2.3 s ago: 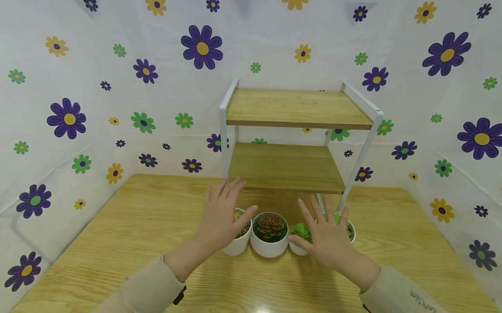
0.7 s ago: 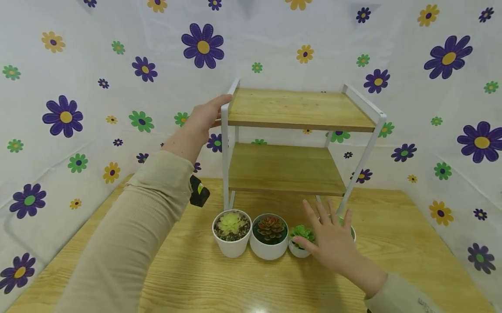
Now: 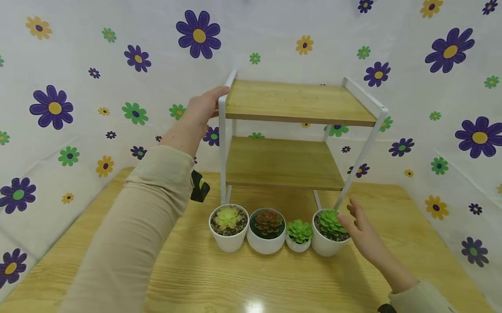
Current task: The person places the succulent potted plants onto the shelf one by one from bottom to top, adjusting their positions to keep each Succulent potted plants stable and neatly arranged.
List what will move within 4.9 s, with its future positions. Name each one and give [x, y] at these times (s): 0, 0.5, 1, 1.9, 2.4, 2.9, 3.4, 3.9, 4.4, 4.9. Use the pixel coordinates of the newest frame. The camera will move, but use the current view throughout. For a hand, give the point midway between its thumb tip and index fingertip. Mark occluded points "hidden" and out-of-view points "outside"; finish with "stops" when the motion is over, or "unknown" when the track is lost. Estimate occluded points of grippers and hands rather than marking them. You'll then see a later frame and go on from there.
green succulent in tall white pot: [329, 232] [331, 230] [330, 230] [329, 217] [294, 171] [264, 157] [254, 152] stops
right hand: [331, 203] [325, 219] [322, 224] [320, 209] [288, 164] [261, 149] [251, 143] [248, 142] [251, 146] [261, 163]

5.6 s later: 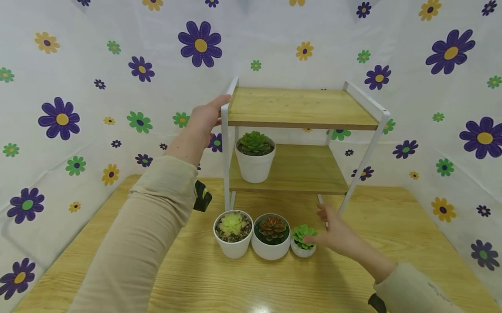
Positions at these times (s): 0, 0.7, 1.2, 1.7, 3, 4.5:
green succulent in small round pot: [303, 241] [304, 240] [305, 240] [310, 238] [326, 211] [314, 164]
right hand: [298, 216] [294, 235] [293, 237] [298, 236] [310, 210] [302, 167]

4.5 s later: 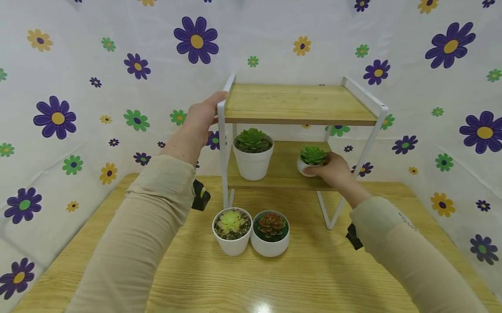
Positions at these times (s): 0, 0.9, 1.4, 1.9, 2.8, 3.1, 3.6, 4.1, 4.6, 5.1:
right hand: [301, 164] [307, 160] [306, 171] [301, 193] [285, 227] [281, 227] [272, 226] stops

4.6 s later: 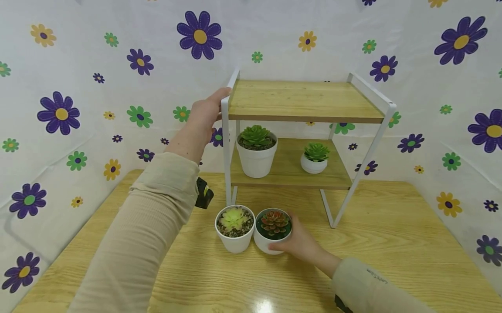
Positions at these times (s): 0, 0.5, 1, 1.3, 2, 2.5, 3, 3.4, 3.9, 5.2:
reddish succulent in wide white pot: [273, 231] [277, 232] [285, 215] [294, 194] [297, 121] [283, 80] [270, 82] [269, 81] stops
right hand: [268, 223] [271, 224] [280, 209] [289, 186] [290, 119] [281, 81] [268, 82] [265, 82] [262, 79] [296, 133]

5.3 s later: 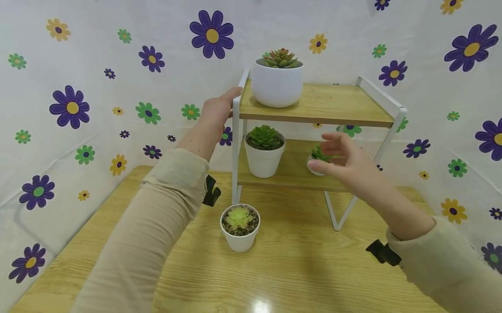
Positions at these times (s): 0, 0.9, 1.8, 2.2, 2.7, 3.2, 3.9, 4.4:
yellow-green succulent in white pot: [240, 227] [240, 227] [240, 227] [240, 227] [242, 227] [253, 228] [283, 229] [305, 226]
right hand: [302, 149] [264, 210] [244, 217] [238, 218] [238, 218] [248, 220] [277, 221] [298, 218]

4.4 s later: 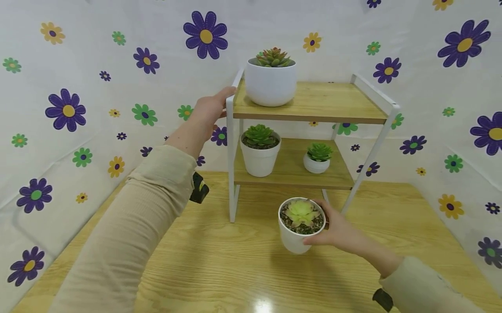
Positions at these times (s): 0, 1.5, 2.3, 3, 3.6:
yellow-green succulent in white pot: [300, 224] [377, 123] [358, 75] [344, 76] [343, 75]
right hand: [294, 216] [370, 113] [346, 71] [331, 72] [332, 75]

